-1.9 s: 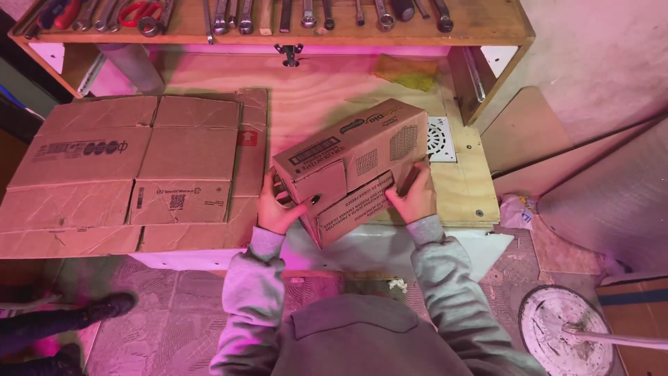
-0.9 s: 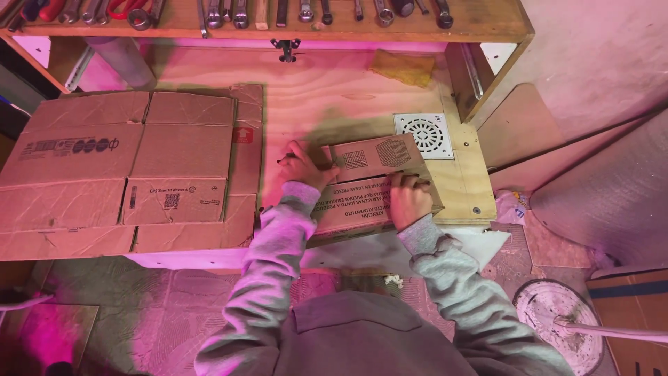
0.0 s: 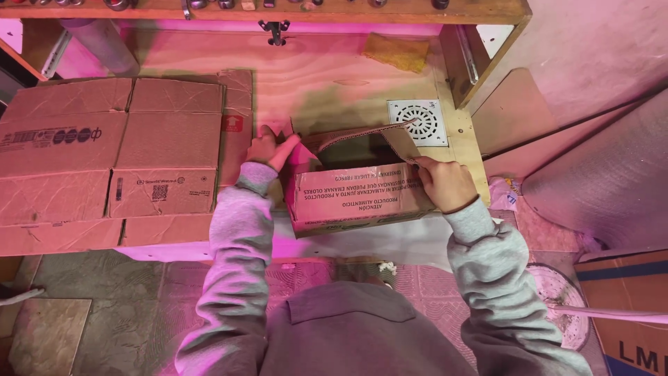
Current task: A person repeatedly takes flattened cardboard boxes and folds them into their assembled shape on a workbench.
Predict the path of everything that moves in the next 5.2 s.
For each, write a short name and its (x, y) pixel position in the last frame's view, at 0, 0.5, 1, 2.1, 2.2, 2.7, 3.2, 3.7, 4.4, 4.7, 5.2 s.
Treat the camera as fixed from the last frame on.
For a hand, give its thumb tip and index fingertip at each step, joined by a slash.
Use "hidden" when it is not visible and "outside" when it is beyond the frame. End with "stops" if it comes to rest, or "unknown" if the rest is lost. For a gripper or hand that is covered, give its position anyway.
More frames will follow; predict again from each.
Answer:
small CadaDia printed cardboard box: (357, 183) (360, 179) (363, 168) (355, 154) (355, 155) (373, 155) (373, 158) (381, 151) (377, 192) (380, 195) (337, 174)
left hand: (299, 135)/(270, 137) (241, 146)/(262, 145) (243, 222)/(268, 182) (316, 200)/(267, 146) (309, 203)/(268, 144) (300, 209)/(281, 160) (287, 212)/(287, 168) (301, 214)/(306, 177) (356, 244)/(346, 204) (343, 228)/(348, 206) (303, 212)/(310, 191)
right hand: (424, 169)/(415, 162) (492, 148)/(455, 140) (485, 219)/(451, 191) (403, 214)/(442, 194) (408, 220)/(446, 193) (455, 216)/(483, 192) (437, 230)/(457, 243) (356, 222)/(354, 209) (442, 285)/(430, 269) (479, 222)/(487, 221) (470, 206)/(462, 193)

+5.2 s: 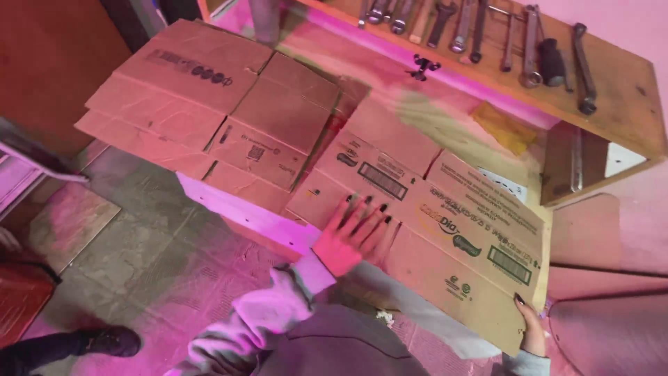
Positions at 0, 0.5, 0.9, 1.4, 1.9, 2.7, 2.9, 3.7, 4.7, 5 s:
small CadaDia printed cardboard box: (417, 214) (237, 110) (224, 96) (226, 96) (226, 96) (226, 96) (226, 96) (226, 96) (244, 95) (303, 125)
left hand: (367, 232)/(386, 217) (223, 261)/(205, 245) (238, 277)/(224, 265) (288, 262)/(291, 252) (322, 271)/(329, 268) (311, 178)/(363, 161) (346, 193)/(387, 174) (222, 200)/(223, 200) (234, 120)/(244, 114) (280, 103)/(296, 96)
right hand: (514, 304)/(511, 287) (329, 140)/(337, 138) (300, 139)/(308, 134) (408, 286)/(403, 278) outside (575, 296)/(537, 241) (509, 255)/(516, 231) (402, 325)/(401, 323) (378, 317)/(376, 308) (386, 309)/(384, 300)

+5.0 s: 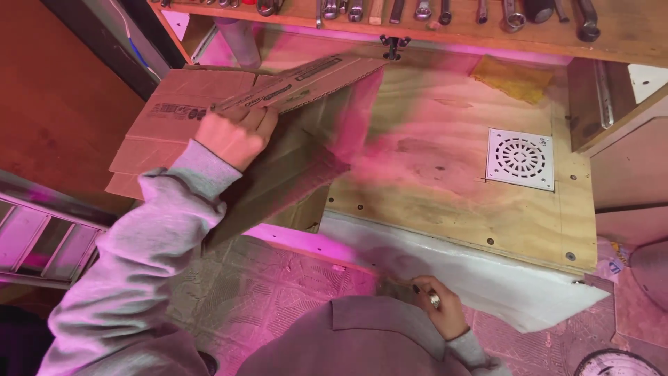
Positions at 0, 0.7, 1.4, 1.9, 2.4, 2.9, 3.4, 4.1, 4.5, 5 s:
small CadaDia printed cardboard box: (282, 136) (461, 164) (469, 148) (477, 144) (485, 154) (474, 163) (460, 156) (460, 164) (459, 185) (471, 182)
left hand: (257, 122)/(269, 111) (444, 74)/(444, 72) (413, 61)/(425, 34) (402, 168)/(394, 149) (410, 179)/(409, 171) (405, 167)/(394, 130) (398, 153)/(372, 134) (413, 158)/(384, 140) (403, 187)/(378, 174) (447, 187)/(447, 166)
right hand: (420, 293)/(415, 284) (537, 229)/(580, 196) (566, 187)/(570, 169) (597, 189)/(559, 168) (604, 195)/(525, 172) (537, 191)/(557, 174) (529, 180)/(545, 156) (530, 240)/(532, 219) (538, 255)/(531, 238) (547, 178)/(534, 171)

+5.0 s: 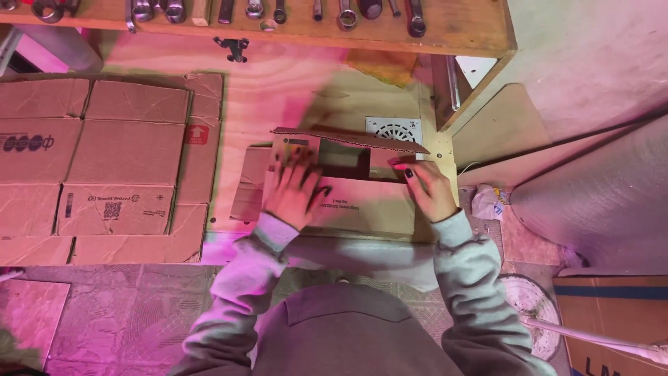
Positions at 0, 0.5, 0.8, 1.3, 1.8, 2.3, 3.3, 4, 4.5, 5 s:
left hand: (326, 191)/(323, 169) (331, 192)/(323, 177) (334, 193)/(325, 175) (345, 189)/(324, 173) (337, 189)/(321, 178) (338, 187)/(322, 174) (342, 188)/(312, 166) (334, 185)/(315, 168) (330, 188)/(308, 163) (329, 196)/(302, 163)
right hand: (409, 172)/(398, 166) (407, 164)/(408, 157) (397, 178)/(394, 177) (389, 193)/(383, 185) (393, 202)/(382, 201) (395, 206)/(406, 203) (378, 234)/(366, 221) (400, 240)/(398, 209) (408, 234)/(405, 207) (409, 227)/(414, 214)

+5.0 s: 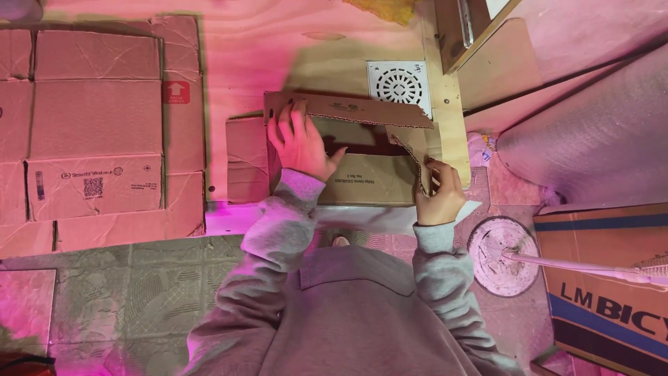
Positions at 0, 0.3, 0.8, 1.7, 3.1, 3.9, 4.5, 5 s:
small CadaDia printed cardboard box: (347, 151) (348, 151) (351, 152) (335, 149) (343, 150) (354, 149) (353, 145) (396, 126)
left hand: (338, 151)/(307, 115) (340, 150)/(310, 116) (332, 149)/(319, 145) (322, 130)/(279, 97) (312, 121)/(299, 100) (303, 133)/(271, 125) (253, 150)/(252, 151) (174, 155)/(235, 118)
right hand: (424, 178)/(430, 163) (415, 179)/(412, 152) (377, 199)/(386, 163) (317, 97)/(291, 90) (383, 119)/(370, 105) (410, 141)/(424, 135) (436, 189)/(431, 168) (570, 170)/(519, 131)

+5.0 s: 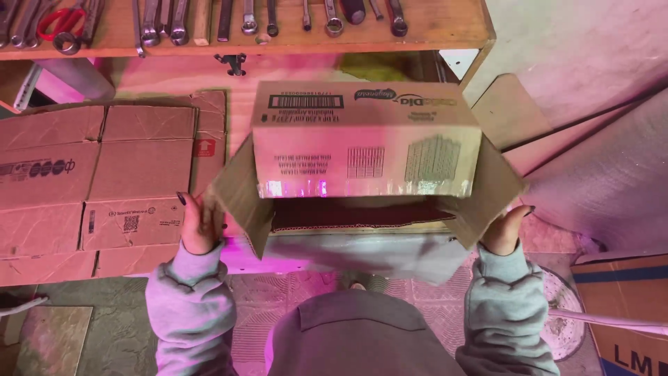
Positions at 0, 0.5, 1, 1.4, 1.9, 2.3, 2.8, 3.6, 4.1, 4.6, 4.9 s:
small CadaDia printed cardboard box: (365, 167) (340, 184) (336, 179) (334, 185) (335, 197) (337, 200) (337, 207) (338, 201) (335, 184) (339, 190) (347, 196)
left hand: (181, 191)/(235, 164) (246, 196)/(247, 164) (253, 204)/(254, 185) (258, 202)/(233, 188) (286, 235)/(243, 195) (291, 243)/(254, 204) (302, 246)/(258, 207) (303, 240)/(260, 200) (299, 234)/(268, 196) (293, 235)/(308, 222) (297, 233)/(305, 216)
right hand: (536, 203)/(489, 169) (443, 185)/(442, 169) (370, 198)/(371, 181) (380, 220)/(380, 215) (379, 269)/(373, 257) (384, 277)/(370, 258) (317, 209)/(316, 191) (306, 211)/(295, 191) (336, 163)/(330, 124) (357, 188)/(348, 153) (400, 187)/(389, 165)

